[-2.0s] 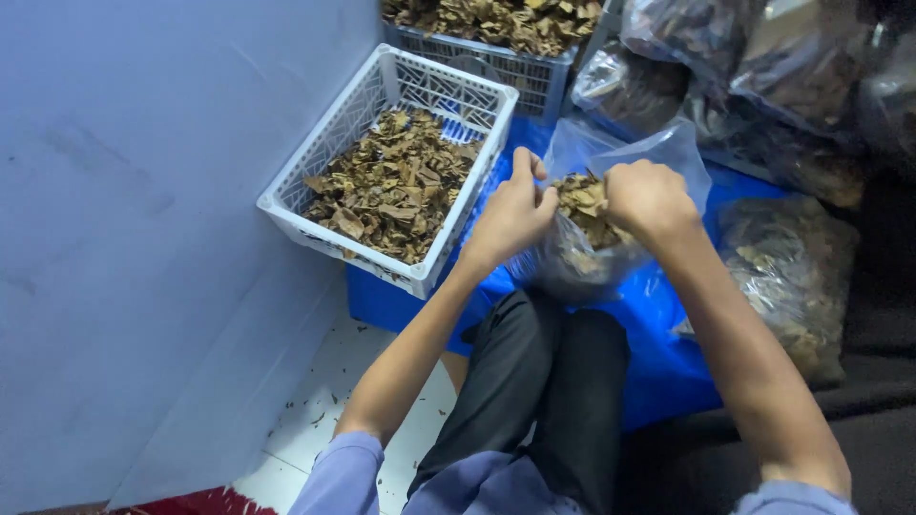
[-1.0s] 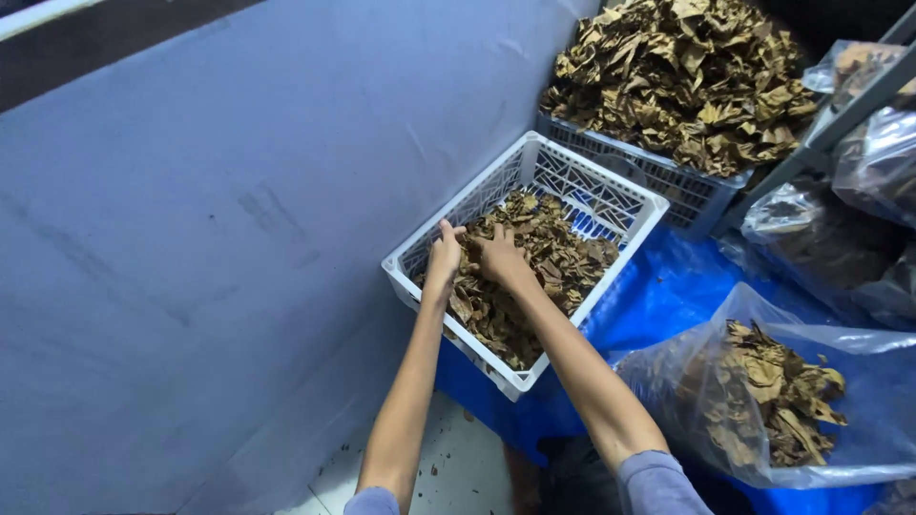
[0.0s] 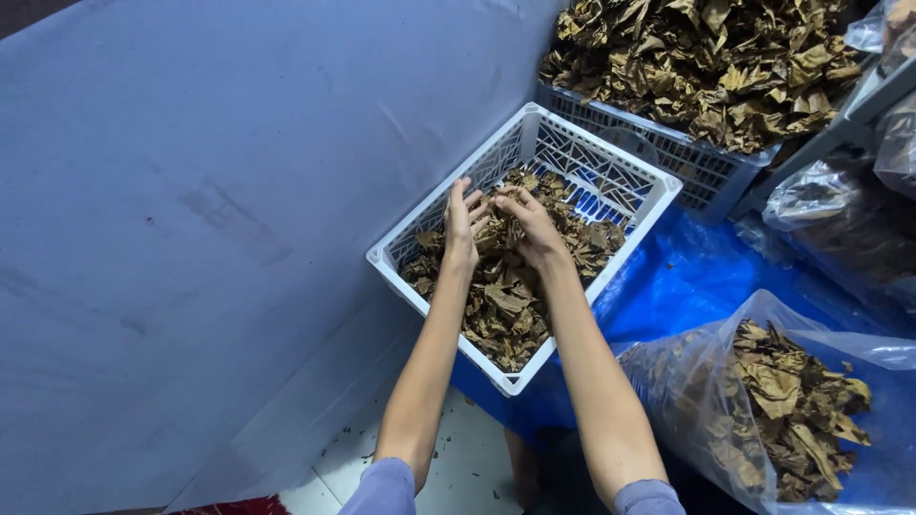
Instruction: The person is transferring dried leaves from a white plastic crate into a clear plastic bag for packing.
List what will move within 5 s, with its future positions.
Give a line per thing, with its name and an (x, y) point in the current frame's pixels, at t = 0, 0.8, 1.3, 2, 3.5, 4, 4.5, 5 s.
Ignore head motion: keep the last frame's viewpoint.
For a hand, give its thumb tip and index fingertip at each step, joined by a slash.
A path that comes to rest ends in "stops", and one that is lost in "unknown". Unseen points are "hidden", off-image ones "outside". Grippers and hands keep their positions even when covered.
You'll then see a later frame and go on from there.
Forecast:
clear plastic bag: (780, 411) (780, 411) (780, 411) (780, 411) (809, 412) (801, 394) (771, 388) (771, 388)
handful of dried leaves: (494, 226) (501, 215) (498, 205) (497, 201) (772, 346) (783, 377) hidden hidden
left hand: (455, 177)/(469, 178) (491, 184)/(505, 193) (476, 194)/(502, 197) (477, 179)/(503, 180) (786, 339)/(794, 303) (769, 335)/(776, 333) (581, 263)/(591, 222) (420, 221)/(424, 222)
right hand: (494, 193)/(500, 187) (495, 177)/(491, 172) (482, 197)/(481, 176) (505, 181)/(494, 182) (779, 421)/(763, 354) (799, 406)/(770, 355) (814, 409)/(798, 367) (467, 254)/(476, 225)

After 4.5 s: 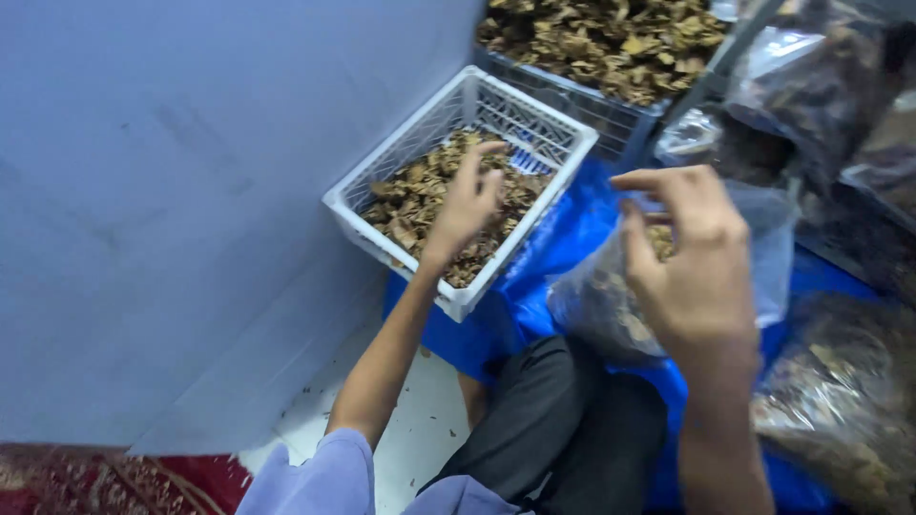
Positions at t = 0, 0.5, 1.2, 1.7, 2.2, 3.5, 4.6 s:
handful of dried leaves: hidden hidden (396, 190) (412, 172) (429, 172) (658, 265) hidden
left hand: (496, 174)/(503, 144) (371, 175)/(376, 181) (357, 163)/(375, 176) (369, 144)/(386, 144) (417, 143)/(442, 139) (720, 227)/(701, 220) (386, 190)/(380, 171)
right hand: (625, 215)/(615, 189) (413, 199)/(421, 176) (412, 189)/(407, 175) (416, 145)/(424, 129) (426, 159)/(433, 142) (673, 254)/(660, 244) (455, 224)/(462, 192)

